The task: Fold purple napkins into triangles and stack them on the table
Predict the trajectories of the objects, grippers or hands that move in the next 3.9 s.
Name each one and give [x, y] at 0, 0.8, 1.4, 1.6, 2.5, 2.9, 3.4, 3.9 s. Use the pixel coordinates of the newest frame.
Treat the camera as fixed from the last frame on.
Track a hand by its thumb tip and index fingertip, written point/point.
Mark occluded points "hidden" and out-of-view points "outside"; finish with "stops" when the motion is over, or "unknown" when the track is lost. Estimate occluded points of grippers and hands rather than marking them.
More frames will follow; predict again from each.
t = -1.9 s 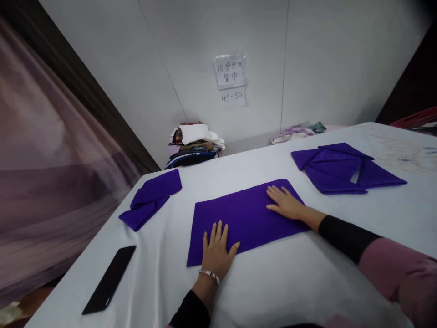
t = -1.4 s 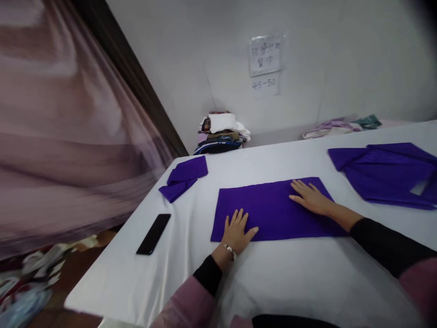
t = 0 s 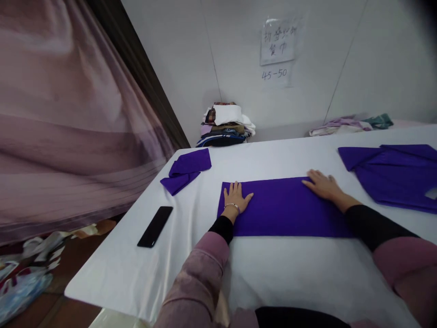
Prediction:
right hand: [301, 182]/[303, 174] [277, 222]/[275, 202] [291, 219]/[291, 199] [268, 218]/[267, 201] [260, 201]/[261, 189] [306, 186]/[311, 177] [281, 193]/[285, 181] [310, 202]/[313, 189]

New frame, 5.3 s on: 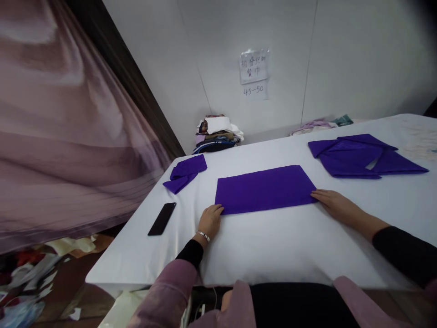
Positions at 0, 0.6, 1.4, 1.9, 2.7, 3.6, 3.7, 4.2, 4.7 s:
purple napkin: [264, 190] [263, 188] [267, 197] [271, 194] [265, 193] stops
left hand: [217, 217]/[225, 208] [217, 211]/[223, 206] [207, 211]/[211, 207] [219, 177]/[218, 177] [244, 184]/[238, 178] [246, 184]/[239, 178] [246, 184]/[240, 179] [222, 185]/[214, 182] [243, 193]/[234, 186]
right hand: [321, 201]/[308, 196] [320, 197]/[307, 192] [339, 197]/[329, 193] [308, 163]/[304, 160] [250, 184]/[250, 176] [277, 177]/[278, 171] [281, 176]/[283, 170] [286, 175]/[289, 169] [253, 188]/[255, 179]

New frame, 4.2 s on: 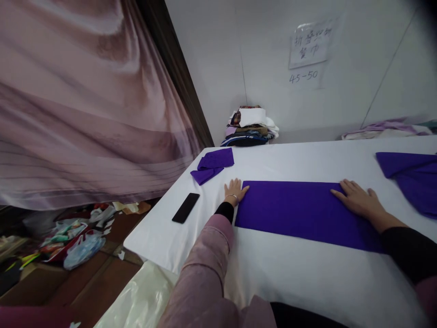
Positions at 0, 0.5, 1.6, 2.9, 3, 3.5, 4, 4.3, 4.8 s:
purple napkin: [300, 210] [300, 210] [299, 209] [294, 213] [295, 214] [313, 217] [323, 206] [328, 210] [329, 211]
left hand: [248, 186]/[239, 180] [271, 201]/[261, 189] [253, 182]/[255, 176] [239, 231]/[250, 235] [236, 231]/[247, 233] [248, 201]/[256, 197] [357, 228]/[374, 219] [325, 239]/[330, 230] [314, 241]/[322, 232]
right hand: [333, 191]/[337, 183] [285, 199]/[288, 187] [346, 189]/[337, 180] [387, 246]/[370, 247] [391, 252]/[373, 251] [340, 243]/[330, 236] [381, 226]/[368, 218] [360, 233]/[360, 215] [384, 238]/[378, 224]

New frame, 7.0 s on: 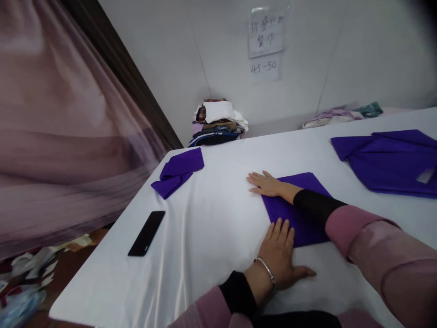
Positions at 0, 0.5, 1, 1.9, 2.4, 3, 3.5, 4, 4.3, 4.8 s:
left hand: [317, 276]/[295, 228] [286, 221]/[281, 203] [280, 206]/[268, 192] [281, 204]/[267, 189] [319, 257]/[295, 220] [300, 259]/[293, 234] [308, 275]/[293, 236] [311, 272]/[294, 231] [308, 265]/[287, 225] [304, 263]/[287, 226]
right hand: [251, 191]/[246, 179] [278, 198]/[274, 182] [299, 182]/[300, 171] [311, 223]/[309, 201] [312, 221]/[309, 200] [313, 221]/[311, 200] [291, 229]/[287, 207] [315, 219]/[306, 198] [269, 227]/[259, 211] [258, 199]/[252, 185]

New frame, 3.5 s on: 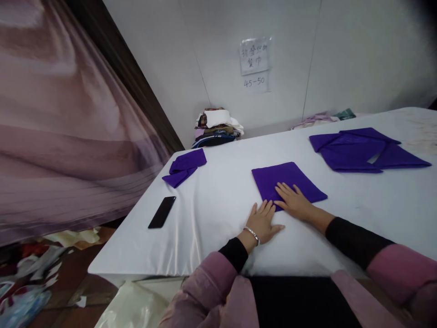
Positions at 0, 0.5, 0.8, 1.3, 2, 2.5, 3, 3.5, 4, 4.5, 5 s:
purple napkin: [287, 184] [287, 184] [287, 184] [287, 184] [285, 185] [284, 189] [296, 200] [298, 206] [289, 198] [286, 195] [284, 193]
left hand: [285, 226]/[276, 205] [286, 222]/[277, 200] [285, 221]/[273, 199] [283, 219]/[272, 199] [278, 215]/[274, 200] [245, 184]/[247, 180] [263, 220]/[275, 214] [304, 249]/[305, 223] [295, 216]/[295, 220] [266, 211]/[260, 195] [259, 217]/[259, 202]
right hand: [275, 201]/[273, 187] [293, 192]/[287, 179] [259, 200]/[252, 192] [251, 183]/[246, 174] [286, 166]/[283, 164] [310, 182]/[304, 178] [327, 215]/[319, 205] [332, 233]/[316, 222] [315, 205]/[309, 206] [291, 185]/[294, 189] [287, 181]/[289, 184]

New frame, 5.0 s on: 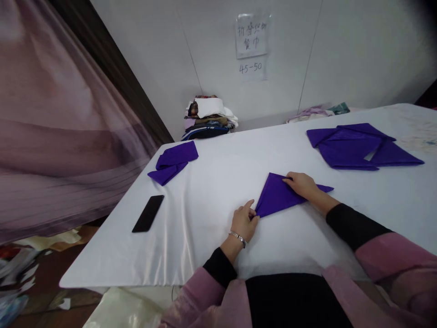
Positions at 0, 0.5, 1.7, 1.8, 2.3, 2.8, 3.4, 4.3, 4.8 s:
purple napkin: [283, 193] [283, 192] [282, 192] [282, 193] [289, 192] [300, 185] [301, 184] stops
left hand: [256, 218]/[256, 201] [255, 216]/[255, 203] [252, 220]/[254, 220] [252, 220]/[254, 220] [264, 205]/[266, 200] [287, 195]/[279, 182] unknown
right hand: [284, 179]/[287, 181] [283, 178]/[286, 181] [282, 179]/[286, 180] [282, 179]/[286, 180] [282, 178]/[285, 178] [283, 176]/[284, 174] [312, 166]/[312, 168] [274, 188]/[269, 175] unknown

